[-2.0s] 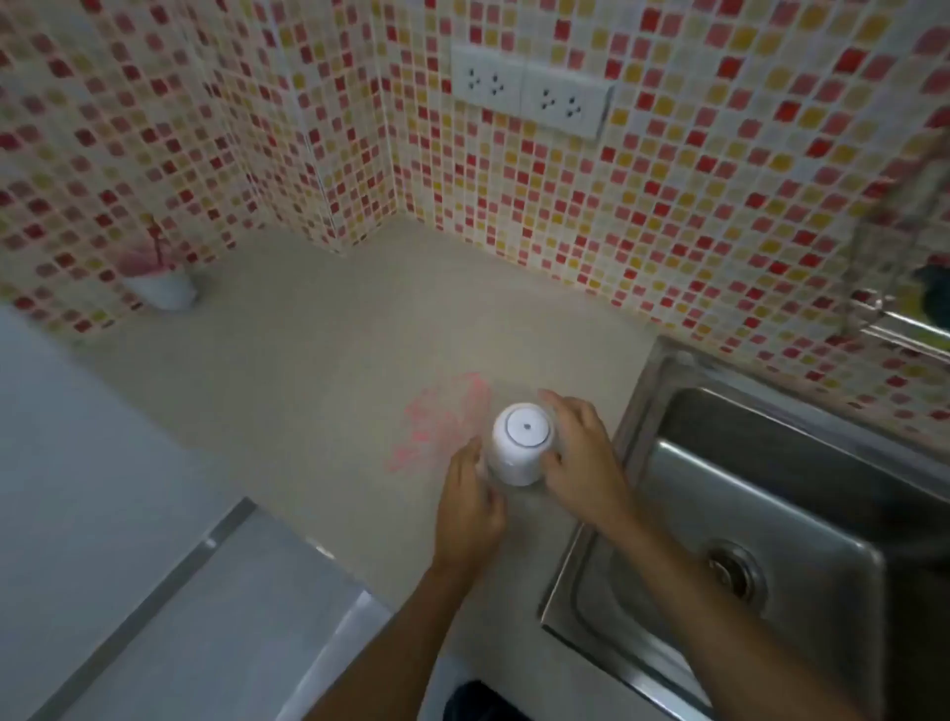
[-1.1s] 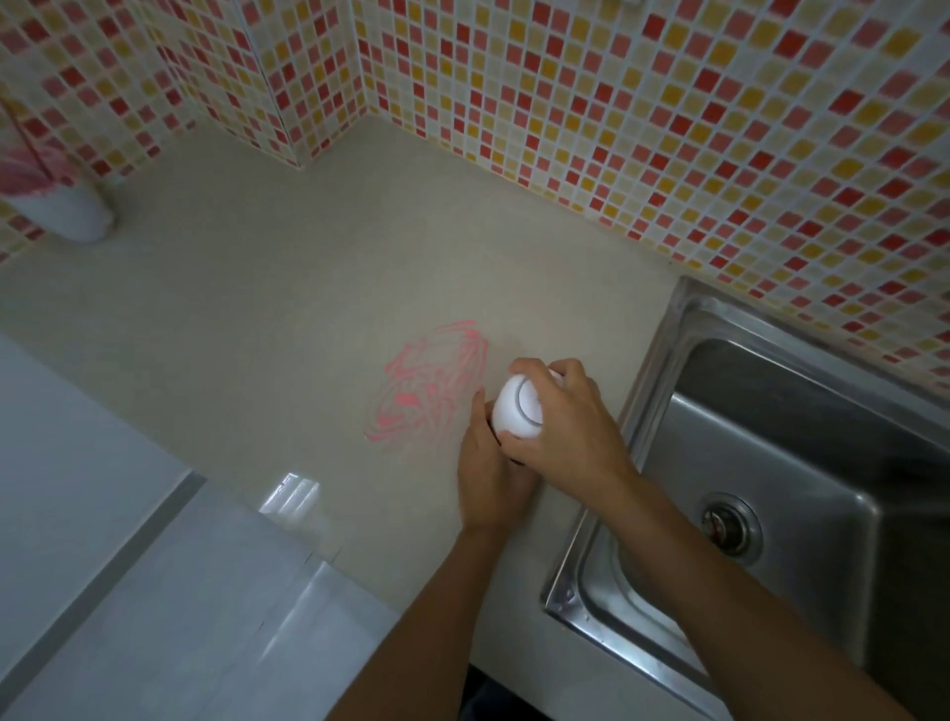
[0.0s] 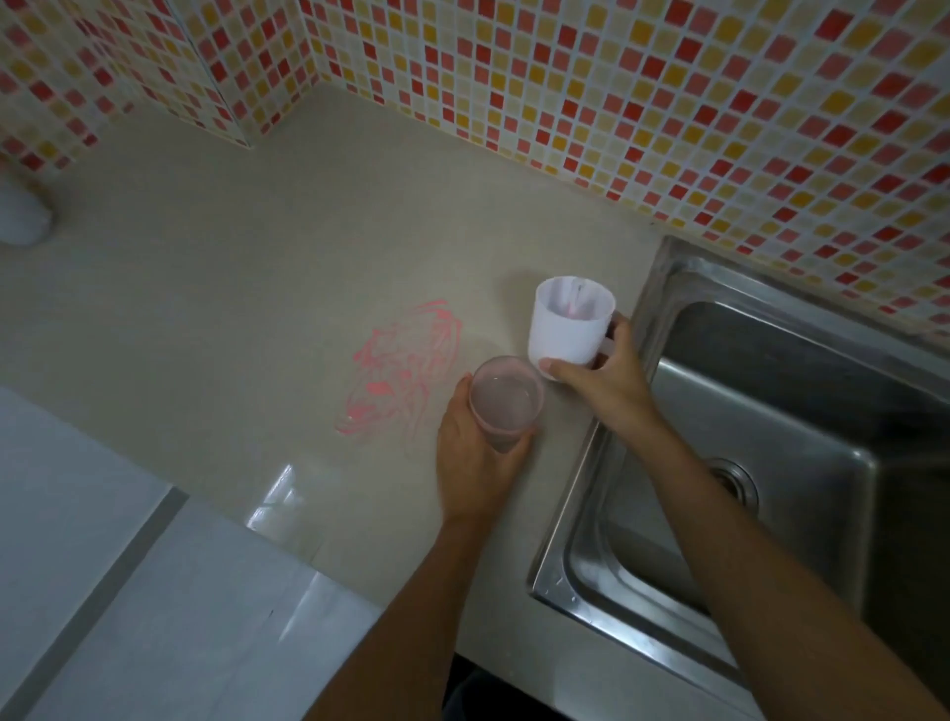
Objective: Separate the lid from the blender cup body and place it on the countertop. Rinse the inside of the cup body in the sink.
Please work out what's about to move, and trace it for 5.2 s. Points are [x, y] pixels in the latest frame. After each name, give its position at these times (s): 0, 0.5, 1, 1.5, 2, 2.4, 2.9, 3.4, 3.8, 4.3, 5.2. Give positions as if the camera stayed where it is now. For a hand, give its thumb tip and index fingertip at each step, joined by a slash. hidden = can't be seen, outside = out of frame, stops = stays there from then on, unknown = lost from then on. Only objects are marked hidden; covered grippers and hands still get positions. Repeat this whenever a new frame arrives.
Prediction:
clear plastic blender cup: [506, 401] [507, 403] [615, 487] [739, 528] [741, 525] [790, 501] outside outside outside outside outside
left hand: [537, 425]/[469, 376] [541, 427]/[480, 381] [635, 528]/[605, 455] [728, 562]/[726, 506] [670, 535]/[743, 485] [750, 529]/[792, 470] outside outside outside outside outside
right hand: [543, 365]/[592, 314] [549, 402]/[607, 330] [690, 590]/[734, 540] [840, 634]/[885, 602] [838, 632]/[879, 599] [892, 612]/[944, 585] outside outside outside outside outside

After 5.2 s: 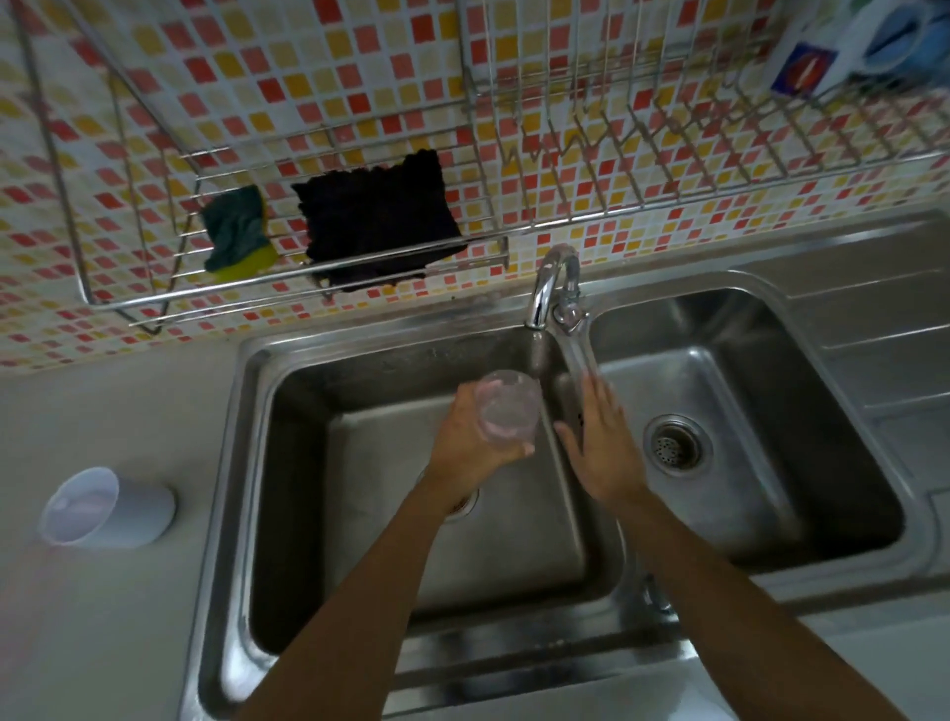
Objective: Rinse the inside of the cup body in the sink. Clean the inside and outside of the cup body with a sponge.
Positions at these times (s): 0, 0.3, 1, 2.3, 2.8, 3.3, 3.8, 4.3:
clear plastic blender cup: [508, 409] [473, 481] [449, 487] [275, 460] [193, 425] [190, 421] [228, 419] [236, 423]
yellow and green sponge: [239, 233] [239, 233] [239, 233] [239, 233] [213, 223] [184, 167] [267, 407] [252, 455]
left hand: [532, 453]/[498, 394] [485, 520]/[463, 458] [457, 519]/[431, 463] [312, 500]/[250, 437] [230, 468]/[159, 396] [230, 470]/[168, 390] [233, 470]/[197, 380] [245, 473]/[215, 378]
right hand: [560, 420]/[590, 374] [582, 438]/[589, 399] [595, 450]/[590, 401] [219, 337]/[200, 303] [166, 254]/[193, 231] [192, 197]/[143, 124] [231, 455]/[232, 392] [261, 482]/[234, 450]

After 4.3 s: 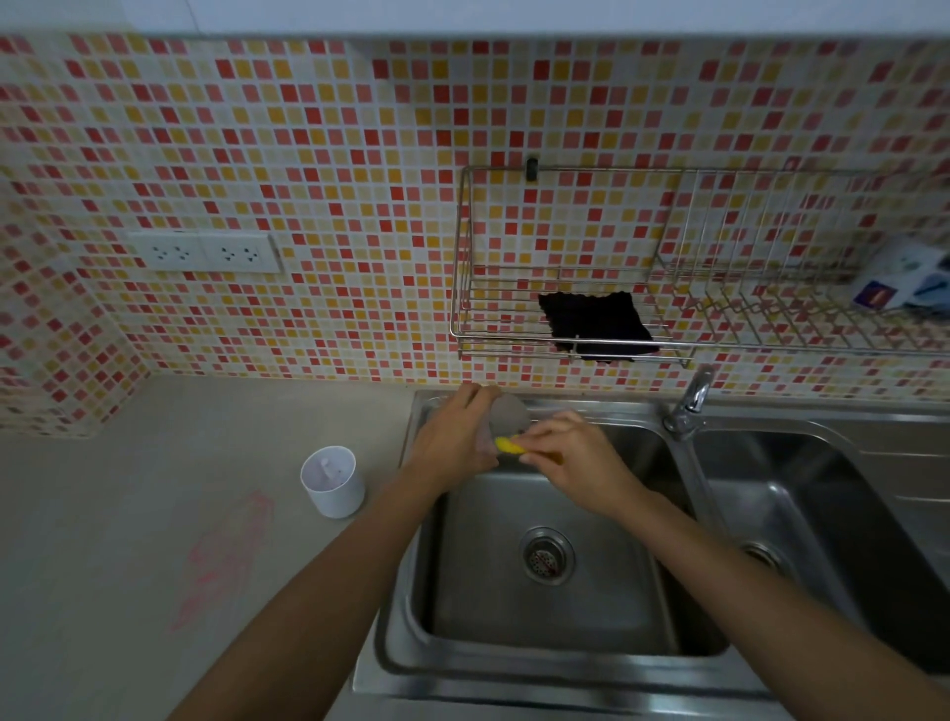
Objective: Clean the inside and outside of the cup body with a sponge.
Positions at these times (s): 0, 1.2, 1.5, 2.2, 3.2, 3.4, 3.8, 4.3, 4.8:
yellow and green sponge: [509, 444] [518, 442] [512, 440] [518, 471] [520, 426] [512, 430] [516, 431] [520, 450] [530, 438]
left hand: [500, 456]/[498, 391] [506, 465]/[506, 388] [517, 459]/[495, 384] [509, 457]/[512, 388] [524, 461]/[510, 382] [520, 449]/[501, 377] [511, 460]/[516, 386] [521, 465]/[530, 397] [522, 468]/[532, 390]
right hand: [525, 459]/[513, 435] [533, 460]/[519, 443] [525, 448]/[502, 427] [515, 452]/[497, 437] [546, 446]/[520, 432] [538, 442]/[510, 427] [552, 452]/[519, 440] [546, 463]/[516, 456] [568, 467]/[533, 448]

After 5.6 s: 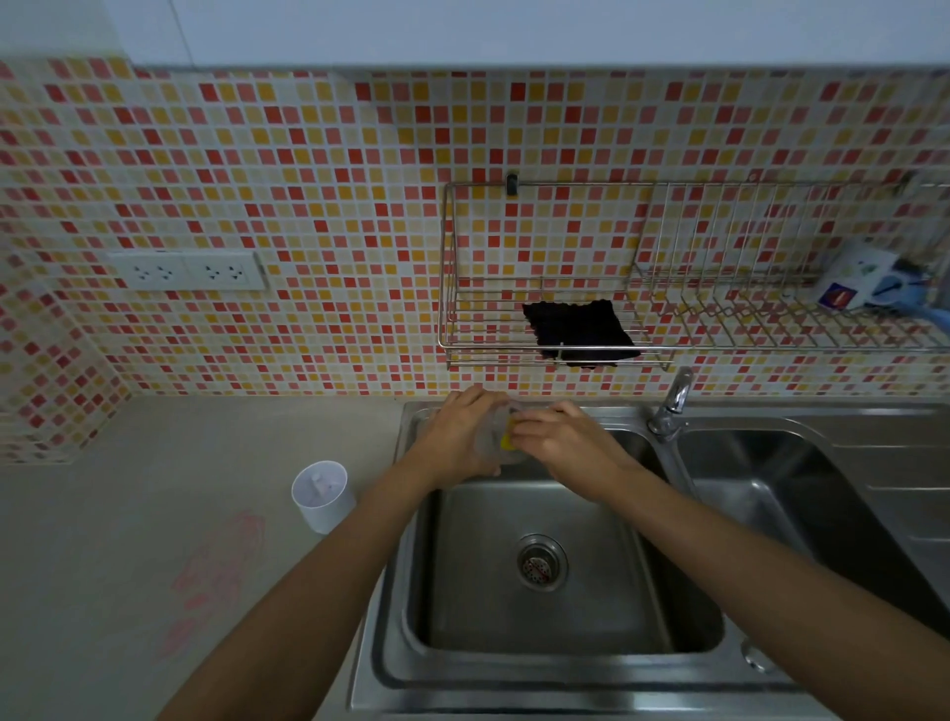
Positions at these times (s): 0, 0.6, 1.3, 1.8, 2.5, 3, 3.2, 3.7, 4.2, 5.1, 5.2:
clear plastic blender cup: [500, 433] [504, 432] [501, 418] [501, 425] [497, 427] [498, 420] [494, 419] [503, 430] [508, 438] [497, 408] [496, 412]
yellow and green sponge: [508, 436] [508, 453] [514, 431] [507, 435] [511, 446] [507, 433] [505, 444] [503, 455] [516, 429] [509, 418] [513, 453]
left hand: [503, 476]/[509, 399] [498, 471]/[510, 400] [525, 466]/[501, 390] [508, 455]/[510, 387] [500, 471]/[503, 395] [516, 468]/[497, 386] [504, 459]/[488, 389] [507, 472]/[508, 399] [510, 473]/[518, 401] [519, 449]/[498, 377] [508, 456]/[498, 381]
right hand: [543, 464]/[514, 451] [532, 463]/[505, 451] [540, 459]/[513, 442] [538, 454]/[509, 443] [536, 466]/[508, 455] [529, 455]/[508, 442] [522, 453]/[499, 437] [528, 463]/[501, 456] [530, 455]/[498, 444] [527, 441]/[503, 428] [518, 443]/[495, 427]

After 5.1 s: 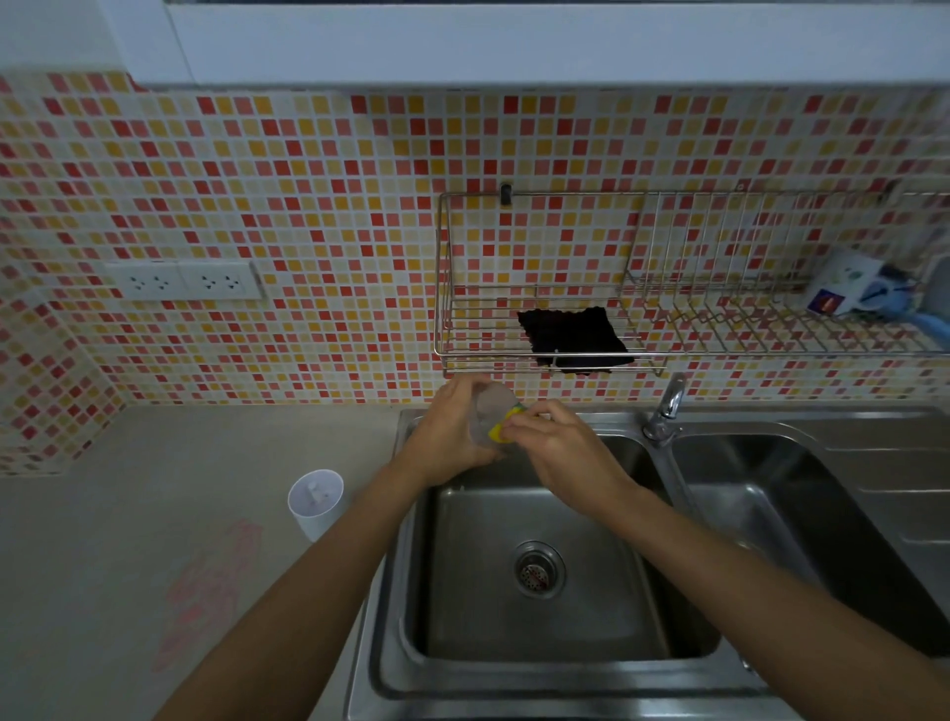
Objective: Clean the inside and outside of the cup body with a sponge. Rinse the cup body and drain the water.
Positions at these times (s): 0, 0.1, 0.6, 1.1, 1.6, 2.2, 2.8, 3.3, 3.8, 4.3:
clear plastic blender cup: [493, 415] [492, 419] [494, 435] [496, 442] [477, 447] [460, 434] [493, 471] [637, 463] [646, 456] [651, 505]
yellow and green sponge: [505, 425] [509, 459] [513, 444] [509, 460] [515, 444] [489, 325] [491, 349] stops
chrome faucet: [668, 407] [668, 407] [668, 407] [668, 407] [668, 407] [668, 407] [668, 407] [660, 405] [651, 404] [647, 402]
left hand: [515, 456]/[494, 384] [504, 462]/[494, 388] [500, 478]/[498, 400] [503, 481]/[505, 405] [486, 486]/[478, 414] [476, 468]/[456, 404] [518, 503]/[487, 449] [662, 496]/[630, 444] [663, 485]/[640, 440] [677, 531]/[642, 485]
right hand: [522, 448]/[499, 435] [514, 450]/[491, 434] [536, 465]/[507, 450] [531, 474]/[503, 465] [534, 450]/[513, 436] [494, 317]/[491, 320] [581, 421]/[572, 395] [670, 432]/[668, 421] [642, 446]/[641, 451] [641, 443]/[637, 448]

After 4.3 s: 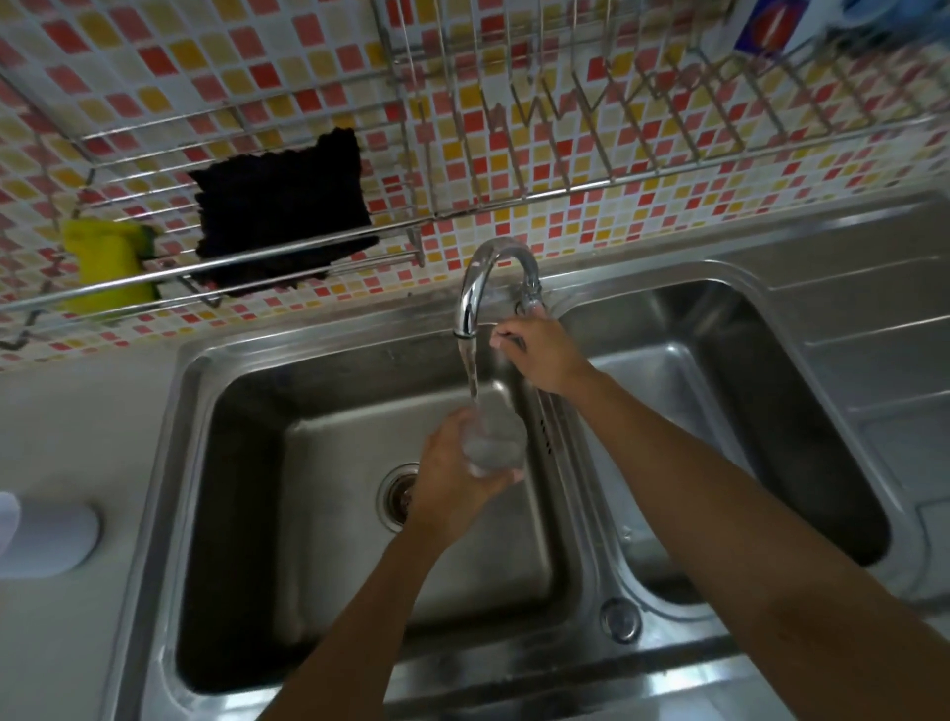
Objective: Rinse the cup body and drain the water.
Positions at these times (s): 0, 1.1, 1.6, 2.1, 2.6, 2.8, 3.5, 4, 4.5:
clear plastic blender cup: [493, 442] [492, 425] [488, 405] [449, 422] [381, 583] [384, 603] [370, 577] [347, 580] [358, 601]
left hand: [525, 474]/[484, 412] [521, 458]/[483, 398] [518, 436]/[480, 378] [485, 454]/[436, 396] [396, 618]/[370, 543] [379, 641]/[377, 561] [381, 639]/[414, 577] [371, 631]/[385, 560] [385, 627]/[334, 571]
right hand: [495, 341]/[494, 347] [517, 307]/[517, 330] [533, 307]/[533, 324] [543, 299]/[547, 295] [461, 600]/[476, 556] [463, 600]/[478, 571] [474, 601]/[484, 562] [467, 599]/[484, 544] [474, 604]/[479, 605]

